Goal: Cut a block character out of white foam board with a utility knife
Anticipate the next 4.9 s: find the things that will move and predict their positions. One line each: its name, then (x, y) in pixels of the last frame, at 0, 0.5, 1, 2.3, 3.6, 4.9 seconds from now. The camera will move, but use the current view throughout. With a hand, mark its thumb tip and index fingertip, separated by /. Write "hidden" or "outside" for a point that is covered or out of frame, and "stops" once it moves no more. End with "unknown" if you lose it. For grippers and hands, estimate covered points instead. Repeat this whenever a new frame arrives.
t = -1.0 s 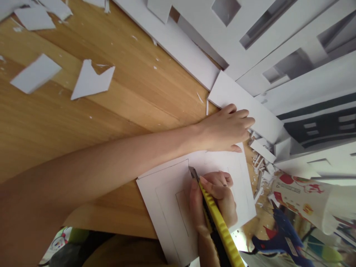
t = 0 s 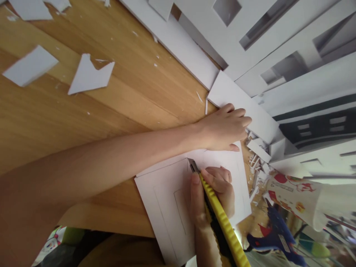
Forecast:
yellow utility knife: (219, 215) (222, 215) (220, 225) hidden hidden (220, 219)
left hand: (237, 146)/(232, 141) (237, 146)/(234, 143) (239, 143)/(233, 140) (240, 140)/(234, 140) (240, 139)/(234, 141) (239, 137)/(234, 142)

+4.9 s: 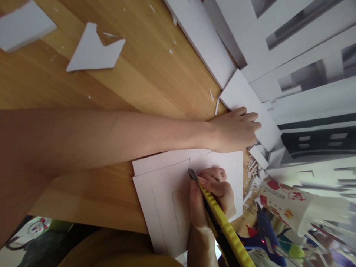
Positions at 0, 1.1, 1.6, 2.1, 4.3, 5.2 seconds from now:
yellow utility knife: (222, 224) hidden hidden hidden (244, 215) (244, 218)

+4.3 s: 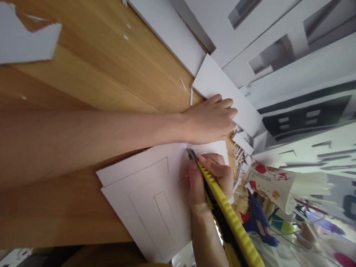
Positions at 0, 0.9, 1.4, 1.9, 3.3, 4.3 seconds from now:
left hand: (222, 134)/(222, 130) (225, 134)/(221, 133) (227, 132)/(222, 133) (230, 131)/(221, 131) unknown
right hand: (195, 160)/(198, 164) (192, 166)/(196, 175) unknown

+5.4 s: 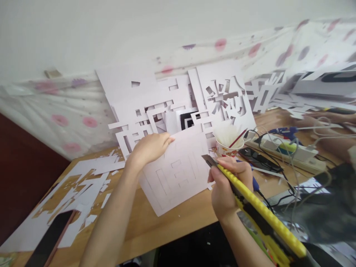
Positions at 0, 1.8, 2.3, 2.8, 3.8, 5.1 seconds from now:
yellow utility knife: (253, 208) (195, 161) (199, 163) (220, 167) (200, 193) (186, 185)
white foam board with pencil outline: (177, 169) (186, 208) (184, 202) (176, 185) (191, 224) (189, 225)
left hand: (170, 138)/(163, 147) (178, 160)/(178, 168) (181, 159)/(178, 168) (178, 143)/(166, 152) (160, 184)/(163, 196) (162, 186)/(163, 198)
right hand: (213, 167)/(218, 167) (178, 161)/(183, 169) (182, 158)/(183, 160) (198, 152)/(200, 151) (175, 187)/(180, 189) (169, 192)/(174, 194)

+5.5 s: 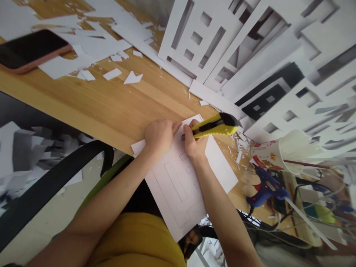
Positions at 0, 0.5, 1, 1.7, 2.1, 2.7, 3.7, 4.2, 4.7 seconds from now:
yellow utility knife: (211, 128) (213, 139) (216, 139) (216, 143) (215, 146) (216, 145) (229, 152) (222, 145) (243, 167)
white foam board with pencil outline: (181, 174) (181, 174) (181, 174) (181, 174) (181, 174) (181, 174) (181, 174) (181, 174) (186, 182)
left hand: (180, 121)/(168, 130) (180, 122)/(170, 130) (180, 122)/(169, 130) (180, 122)/(170, 130) (180, 122)/(170, 130) (180, 122)/(169, 130) (181, 122)/(170, 131) (181, 123)/(170, 131) (189, 133)/(174, 133)
right hand: (186, 124)/(191, 135) (187, 127)/(193, 140) (188, 128)/(194, 141) (189, 130)/(195, 143) (190, 132)/(194, 144) (189, 130)/(194, 143) (200, 129)/(200, 143) (195, 128)/(195, 141) (228, 138)/(218, 150)

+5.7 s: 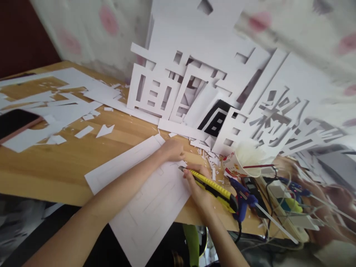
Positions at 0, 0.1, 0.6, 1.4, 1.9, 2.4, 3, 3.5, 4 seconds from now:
yellow utility knife: (210, 187) (206, 183) (198, 173) (197, 172) stops
white foam board with pencil outline: (145, 193) (142, 190) (137, 177) stops
right hand: (184, 170)/(186, 170) (181, 165)/(183, 168) (174, 164)/(176, 165) (174, 167)/(176, 165) (175, 167)/(176, 166) (175, 170)/(176, 167) (176, 169)/(176, 166) (175, 169)/(176, 166) (177, 171)/(177, 167)

